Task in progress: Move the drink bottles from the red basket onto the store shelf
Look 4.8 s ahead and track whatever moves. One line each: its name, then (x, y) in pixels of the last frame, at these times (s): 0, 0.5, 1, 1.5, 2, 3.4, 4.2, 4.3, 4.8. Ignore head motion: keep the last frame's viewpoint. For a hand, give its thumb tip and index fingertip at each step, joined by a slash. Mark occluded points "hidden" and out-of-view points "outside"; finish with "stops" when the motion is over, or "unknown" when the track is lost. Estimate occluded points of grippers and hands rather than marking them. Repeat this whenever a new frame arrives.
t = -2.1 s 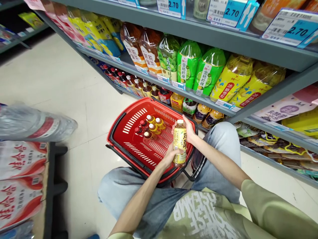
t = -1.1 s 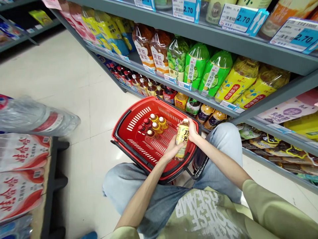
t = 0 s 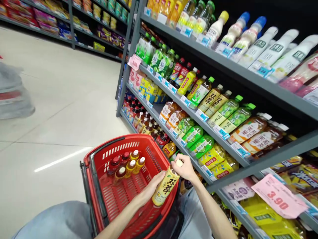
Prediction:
yellow-label tea bottle with cream cap: (167, 185) (221, 105) (211, 101) (215, 104) stops
left hand: (165, 172)/(171, 174) (160, 167)/(165, 170) (163, 169)/(168, 173) (164, 169)/(169, 174) (163, 171)/(168, 175) (164, 173)/(169, 177) stops
right hand: (171, 163)/(175, 166) (241, 91)/(240, 98) (223, 85)/(227, 91) (222, 87)/(226, 91) (222, 88)/(224, 92) stops

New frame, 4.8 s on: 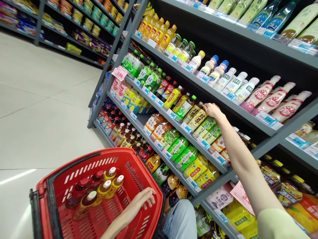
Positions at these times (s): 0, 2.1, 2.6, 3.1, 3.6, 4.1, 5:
yellow-label tea bottle with cream cap: (198, 119) (199, 133) (199, 133) (199, 133) (199, 133) (199, 133) hidden
yellow-label tea bottle with cream cap: (85, 204) (85, 204) (85, 209) (89, 213) (121, 200) (128, 202) (147, 182)
left hand: (152, 191)/(155, 196) outside (117, 199)/(115, 193) (112, 207)/(108, 203) (132, 200)/(130, 196) (148, 185)/(148, 179) (156, 192)/(158, 192)
right hand: (203, 105)/(203, 108) (188, 220)/(183, 220) (189, 221)/(184, 222) (189, 220)/(184, 221) (159, 208)/(157, 198) (133, 203)/(138, 187) (162, 162)/(161, 163)

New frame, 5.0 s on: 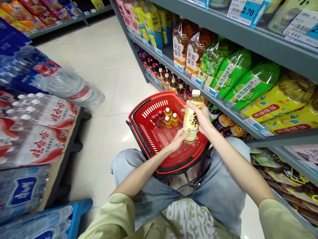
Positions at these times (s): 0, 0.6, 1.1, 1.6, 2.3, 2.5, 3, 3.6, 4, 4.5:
yellow-label tea bottle with cream cap: (192, 117) (197, 127) (195, 125) (193, 127) stops
left hand: (188, 132)/(195, 129) (194, 141)/(201, 143) (197, 140)/(194, 129) (195, 139)/(194, 130) (192, 132)/(194, 128) (189, 129)/(194, 130) (191, 133)/(194, 130) (198, 148)/(195, 132) (200, 145)/(194, 134) (191, 132)/(194, 129)
right hand: (187, 102)/(190, 103) (191, 111)/(195, 112) (190, 108)/(196, 110) (198, 105)/(194, 112) (197, 108)/(194, 113) (197, 108)/(193, 113) (197, 107)/(194, 113) (198, 108)/(195, 113) stops

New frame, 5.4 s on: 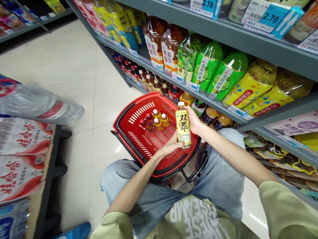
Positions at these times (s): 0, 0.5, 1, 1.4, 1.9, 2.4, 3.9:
left hand: (187, 144)/(186, 127) (190, 142)/(185, 131) (185, 134)/(185, 129) (181, 130)/(185, 130) (184, 136)/(185, 129) (187, 144)/(186, 130) (179, 129)/(184, 128)

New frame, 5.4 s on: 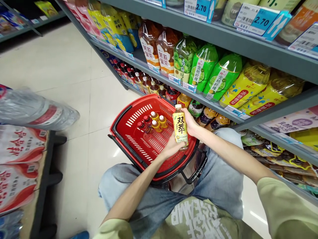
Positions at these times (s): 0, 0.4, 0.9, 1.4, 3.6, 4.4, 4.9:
left hand: (186, 144)/(183, 133) (186, 143)/(183, 131) (185, 142)/(184, 130) (184, 141)/(183, 131) (174, 130)/(184, 130) (178, 132)/(187, 134) (184, 144)/(186, 137)

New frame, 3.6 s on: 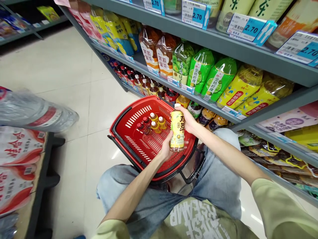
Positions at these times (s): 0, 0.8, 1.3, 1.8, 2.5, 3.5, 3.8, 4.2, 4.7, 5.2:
left hand: (173, 129)/(183, 130) (176, 132)/(186, 134) (182, 143)/(184, 137) (186, 147)/(186, 139) (180, 147)/(185, 138) (184, 142)/(183, 133) (184, 143)/(182, 133) (185, 143)/(180, 131) (185, 144)/(178, 129) (186, 143)/(178, 128)

